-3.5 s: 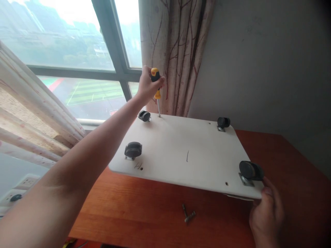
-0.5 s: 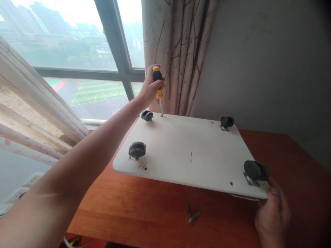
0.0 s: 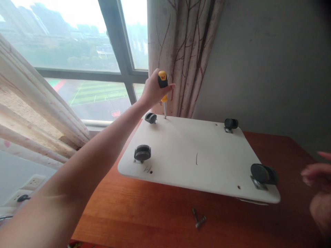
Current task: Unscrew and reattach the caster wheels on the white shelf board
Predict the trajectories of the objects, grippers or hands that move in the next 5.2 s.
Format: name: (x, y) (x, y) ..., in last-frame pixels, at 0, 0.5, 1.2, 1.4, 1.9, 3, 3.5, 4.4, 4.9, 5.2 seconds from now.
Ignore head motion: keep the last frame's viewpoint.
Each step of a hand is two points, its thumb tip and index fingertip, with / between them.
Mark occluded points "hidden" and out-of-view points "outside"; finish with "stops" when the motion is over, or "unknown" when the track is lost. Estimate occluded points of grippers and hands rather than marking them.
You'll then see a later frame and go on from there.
yellow and black screwdriver: (164, 93) (153, 87) (135, 77) (133, 85) (130, 109) hidden (241, 120) (237, 100) (235, 101) (234, 101)
metal screw: (165, 117) (167, 117) (168, 116) (180, 139) hidden (184, 211) stops

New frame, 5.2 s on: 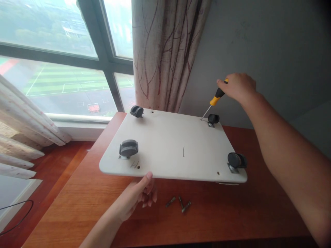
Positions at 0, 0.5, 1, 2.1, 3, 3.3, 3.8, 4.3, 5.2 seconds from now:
left hand: (151, 172)/(148, 193) (154, 171)/(158, 195) (151, 171)/(158, 193) (150, 171)/(160, 191) stops
right hand: (218, 82)/(226, 86) (221, 90)/(220, 90) (221, 87)/(219, 89) (217, 94)/(215, 86) (221, 96)/(217, 87) (222, 89)/(225, 93) (223, 89)/(226, 92) (221, 89)/(228, 94) (220, 87)/(226, 88)

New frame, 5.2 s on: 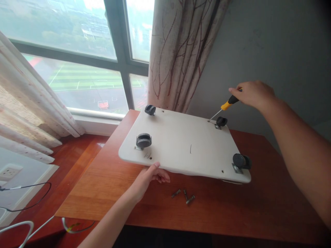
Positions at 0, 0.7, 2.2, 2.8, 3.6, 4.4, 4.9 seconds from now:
yellow and black screwdriver: (227, 105) (226, 104) (227, 104) (227, 102) (228, 101) (227, 102) (235, 96)
right hand: (229, 91)/(235, 92) (226, 91)/(236, 87) (232, 92)/(235, 93) (231, 95)/(230, 87) (232, 95)/(230, 88) (228, 94)/(231, 89) (237, 88)/(238, 77)

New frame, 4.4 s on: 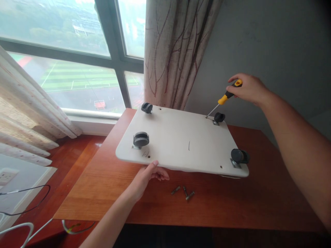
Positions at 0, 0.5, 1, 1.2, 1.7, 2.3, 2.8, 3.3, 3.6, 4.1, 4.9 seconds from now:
yellow and black screwdriver: (224, 98) (232, 91) (230, 116) (230, 123) (233, 120) (208, 202) (222, 204) (274, 203) (246, 212) (234, 201) (208, 196)
metal screw: (206, 117) (206, 117) (205, 116) (205, 116) (203, 118) (185, 191) (181, 195) (181, 195) (181, 195) hidden hidden
left hand: (159, 160)/(167, 178) (158, 160)/(168, 179) (159, 160)/(168, 178) (159, 160)/(168, 179) (159, 161)/(168, 178) (159, 161)/(168, 178) (159, 161)/(168, 178) (160, 160)/(168, 177) (159, 159)/(167, 176) (191, 196)/(192, 187) (164, 186)/(165, 187)
right hand: (226, 89)/(228, 84) (234, 82)/(235, 71) unknown

